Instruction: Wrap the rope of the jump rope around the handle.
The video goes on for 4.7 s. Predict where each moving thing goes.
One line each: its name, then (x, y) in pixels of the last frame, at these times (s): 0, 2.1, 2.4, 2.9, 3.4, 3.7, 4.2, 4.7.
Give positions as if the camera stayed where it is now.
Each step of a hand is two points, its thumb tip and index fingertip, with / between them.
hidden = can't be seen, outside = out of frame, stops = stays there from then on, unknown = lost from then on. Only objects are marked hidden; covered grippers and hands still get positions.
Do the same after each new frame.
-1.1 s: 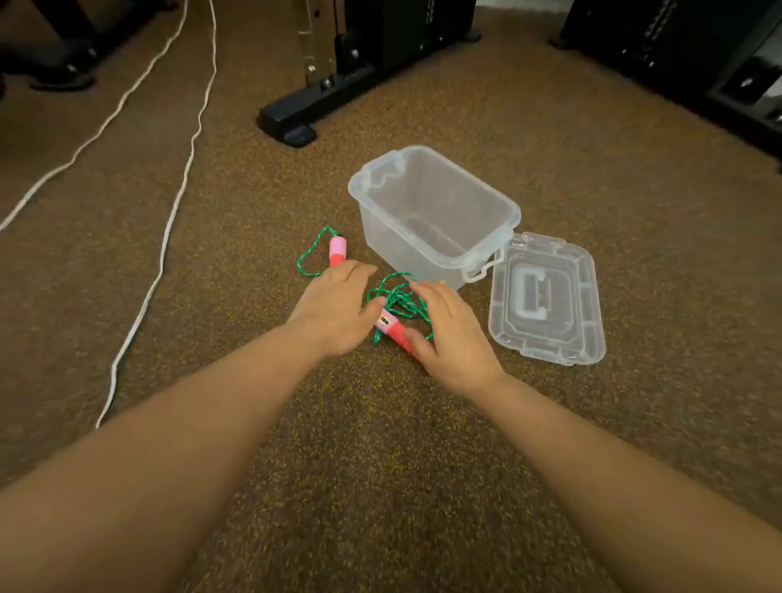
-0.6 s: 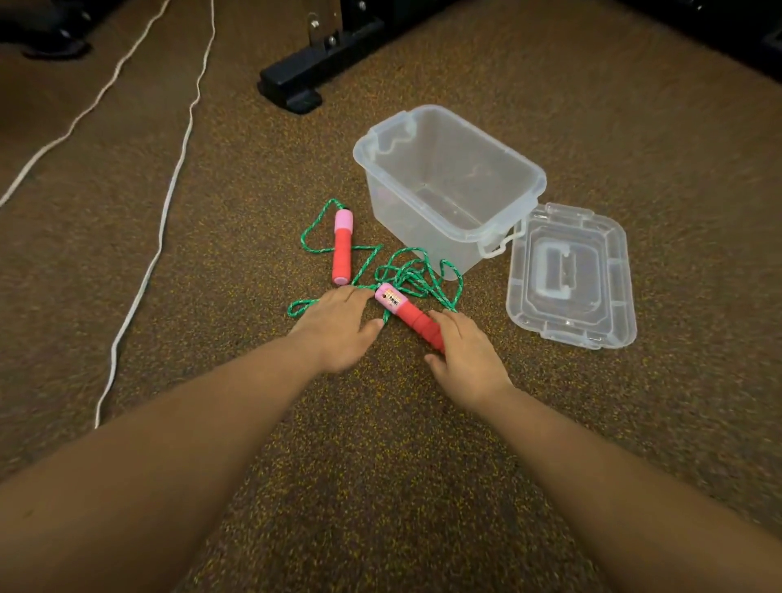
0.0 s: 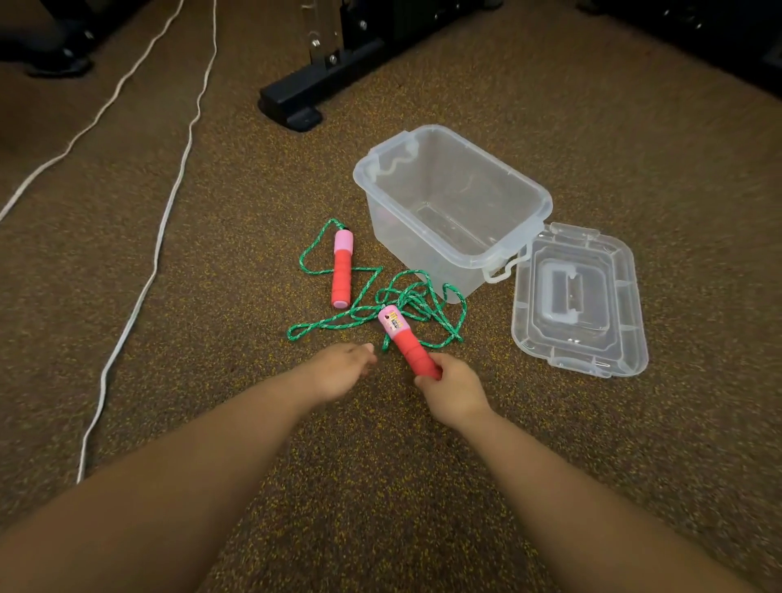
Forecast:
green jump rope with red and pink handles: (386, 308) (361, 352) (368, 326) (383, 368) (394, 344) (383, 334) (387, 372) (402, 368)
left hand: (371, 344)/(377, 360) (412, 279)/(445, 308) (364, 233)/(408, 243) (413, 255)/(464, 363) (428, 261)/(467, 280) (374, 220)/(429, 269) (400, 235)/(466, 359) (452, 292)/(494, 348)
right hand: (418, 376)/(423, 357) (422, 321)/(404, 329) (409, 374)/(405, 389) (417, 298)/(420, 313) (436, 323)/(431, 349) (407, 374)/(407, 394) (399, 287)/(413, 304) (428, 303)/(429, 323)

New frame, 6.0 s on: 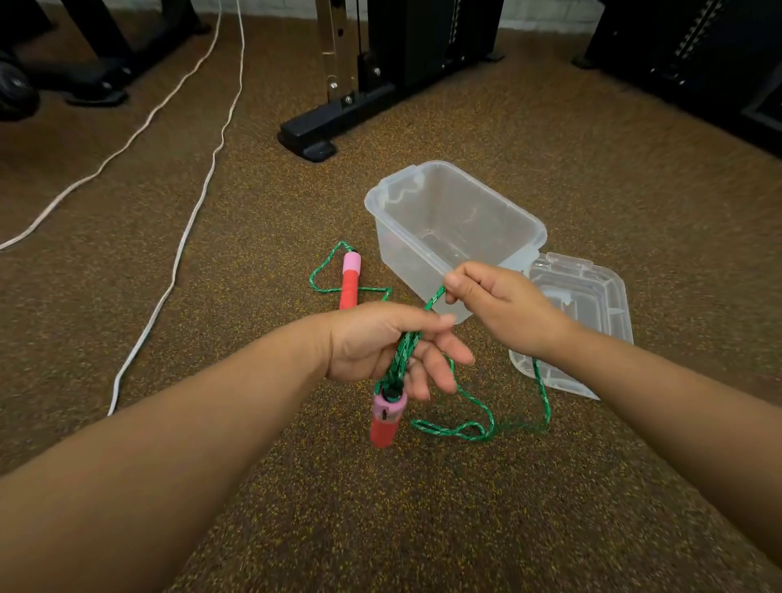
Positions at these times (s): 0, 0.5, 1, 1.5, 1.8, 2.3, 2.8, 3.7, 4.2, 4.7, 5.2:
green jump rope with red and pink handles: (398, 364) (394, 327) (391, 354) (403, 354) (395, 336) (382, 325) (388, 351) (360, 305) (354, 298) (386, 355) (384, 320)
left hand: (454, 311)/(468, 368) (378, 228)/(430, 266) (392, 241)/(442, 322) (460, 290)/(466, 358) (413, 254)/(452, 285) (347, 217)/(421, 277) (393, 230)/(462, 370) (352, 224)/(383, 221) (322, 211)/(354, 225) (403, 234)/(461, 358) (403, 239)/(437, 247)
right hand: (444, 276)/(448, 302) (407, 369)/(406, 398) (405, 303)/(407, 337) (440, 280)/(439, 313) (433, 337)/(428, 368) (402, 366)/(398, 399) (436, 251)/(439, 283) (457, 332)/(433, 349) (402, 377)/(406, 378) (433, 246)/(437, 285) (423, 348)/(418, 377)

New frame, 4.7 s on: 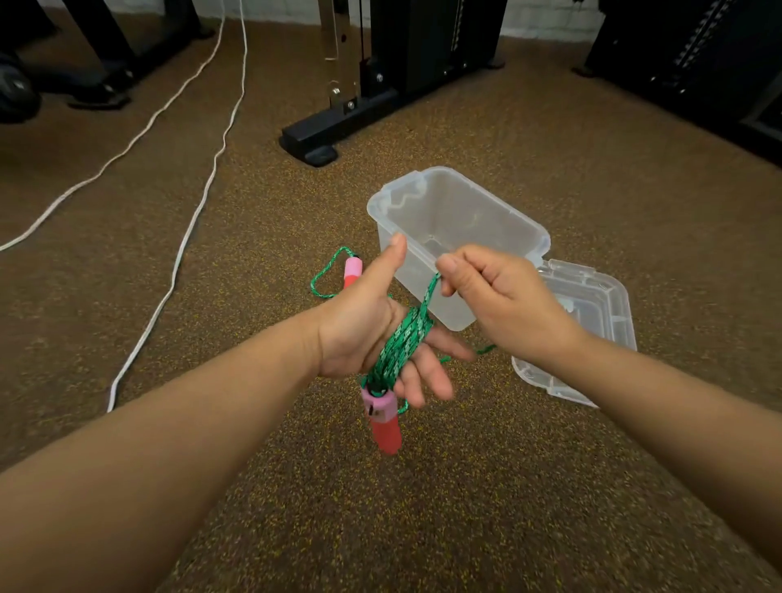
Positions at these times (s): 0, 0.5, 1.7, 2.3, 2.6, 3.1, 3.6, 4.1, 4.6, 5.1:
green jump rope with red and pink handles: (391, 364) (388, 328) (394, 323) (400, 320) (398, 358) (414, 352) (389, 319) (390, 334) (392, 352) (387, 337)
left hand: (408, 241)/(466, 368) (408, 246)/(443, 255) (426, 268)/(458, 271) (373, 220)/(432, 284) (397, 232)/(475, 319) (418, 242)/(482, 374) (403, 237)/(454, 260) (364, 211)/(424, 264) (437, 261)/(464, 348) (405, 216)/(438, 278)
right hand: (439, 255)/(443, 294) (427, 357)/(422, 387) (429, 342)/(420, 366) (387, 361)/(379, 383) (407, 314)/(405, 331) (424, 294)/(430, 295) (423, 342)/(417, 369) (401, 364)/(401, 381) (454, 240)/(448, 266) (452, 295)/(446, 326)

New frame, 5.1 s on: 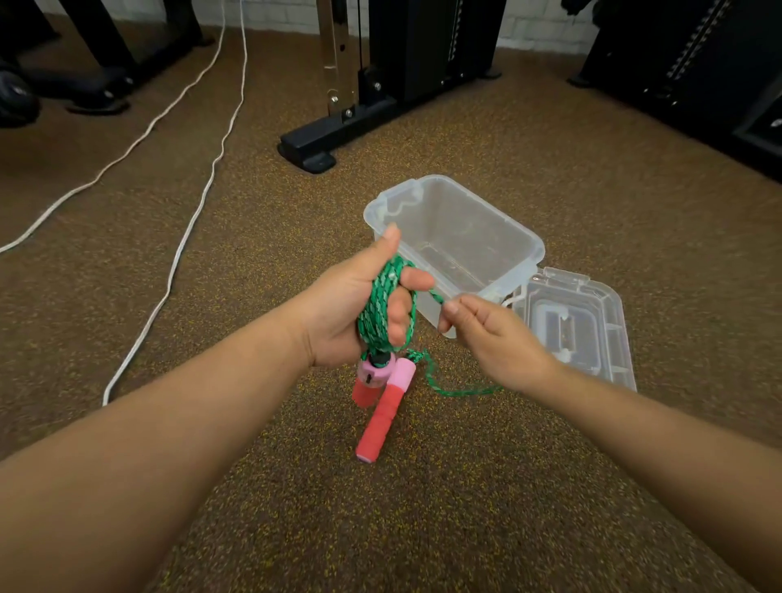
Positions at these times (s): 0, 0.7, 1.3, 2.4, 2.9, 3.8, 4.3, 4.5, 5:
green jump rope with red and pink handles: (381, 345) (366, 308) (376, 326) (367, 277) (382, 320) (409, 359) (419, 339) (433, 323) (430, 318)
left hand: (399, 225)/(431, 287) (329, 207)/(392, 220) (354, 214)/(413, 271) (330, 175)/(390, 195) (403, 228)/(426, 289) (448, 328)/(414, 340) (461, 366)/(463, 340) (460, 356)/(454, 341) (465, 362)/(446, 341)
right hand: (446, 303)/(440, 334) (439, 322)/(418, 330) (383, 353)/(368, 370) (425, 332)/(417, 358) (413, 339)/(419, 350) (418, 341)/(393, 316) (431, 328)/(409, 300) (442, 315)/(416, 284) (438, 306)/(424, 284)

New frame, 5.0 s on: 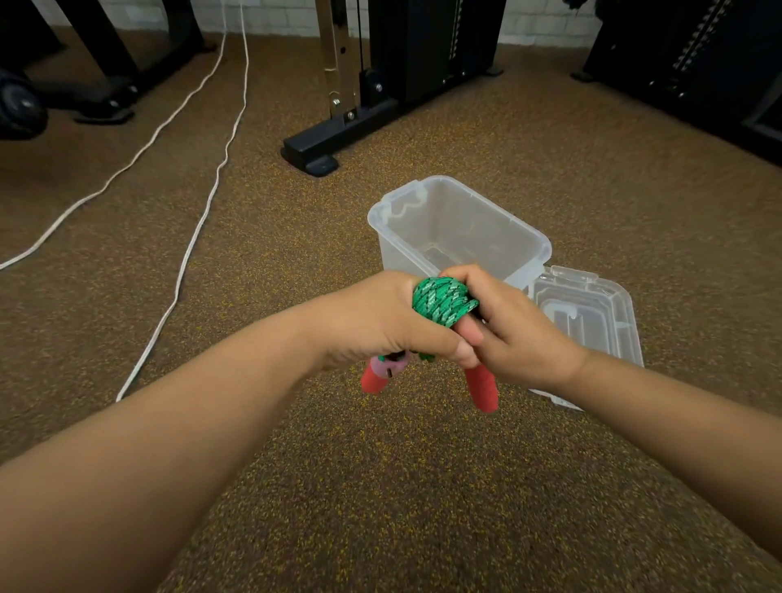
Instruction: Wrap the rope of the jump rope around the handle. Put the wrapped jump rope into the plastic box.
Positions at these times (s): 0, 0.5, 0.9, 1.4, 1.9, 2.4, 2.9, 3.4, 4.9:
green jump rope with red and pink handles: (437, 323) (438, 330) (462, 312) (452, 313) (436, 310) (407, 304) (377, 326) (363, 334) (425, 294)
clear plastic box: (459, 243) (459, 243) (459, 243) (459, 243) (459, 243) (467, 250) (438, 297) (428, 312) (428, 312)
left hand: (473, 368)/(453, 346) (438, 315)/(443, 294) (456, 276)/(472, 261) (442, 277)/(459, 261) (421, 282)/(440, 263) (396, 276)/(413, 256) (373, 291)/(397, 274) (358, 297)/(381, 283) (424, 266)/(410, 260)
right hand: (445, 311)/(431, 289) (452, 305)/(441, 290) (433, 364)/(437, 309) (448, 362)/(441, 314) (516, 273)/(523, 282) (485, 286)/(492, 283) (441, 342)/(433, 356) (427, 372)/(434, 392) (401, 335)/(421, 321)

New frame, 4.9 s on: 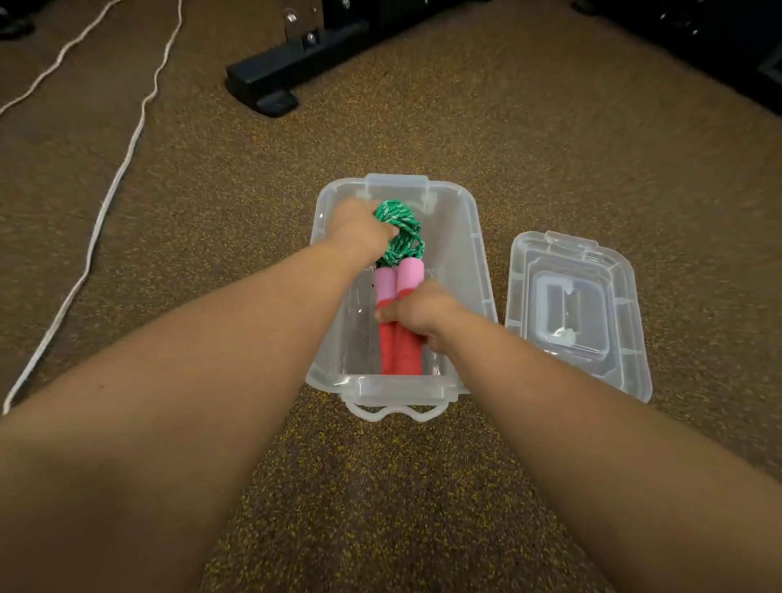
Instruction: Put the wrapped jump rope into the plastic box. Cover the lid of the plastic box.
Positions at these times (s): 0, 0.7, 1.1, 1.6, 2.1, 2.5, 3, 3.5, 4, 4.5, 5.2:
green jump rope with red and pink handles: (398, 267) (394, 285) (391, 291) (396, 300) (411, 301) stops
clear plastic lid with handle: (575, 315) (575, 315) (575, 315) (575, 315) (575, 315) (575, 315) (575, 315) (573, 337) (682, 332) (680, 239) (421, 253)
left hand: (397, 231)/(381, 223) (394, 249)/(385, 248) (396, 257)/(370, 259) (395, 270)/(392, 266) (418, 231)/(413, 213) (637, 286)/(661, 245) (537, 394)/(545, 345) (531, 405)/(553, 367) (624, 353)/(639, 328) (605, 184)/(612, 149) (356, 232)/(371, 198)
right hand: (368, 317)/(393, 299) (390, 314)/(411, 293) (405, 302)/(419, 289) (380, 310)/(401, 285) (555, 250)/(530, 238) (630, 399)/(624, 356) (634, 421)/(620, 372) (652, 445)/(642, 426) outside outside (524, 269)/(510, 297)

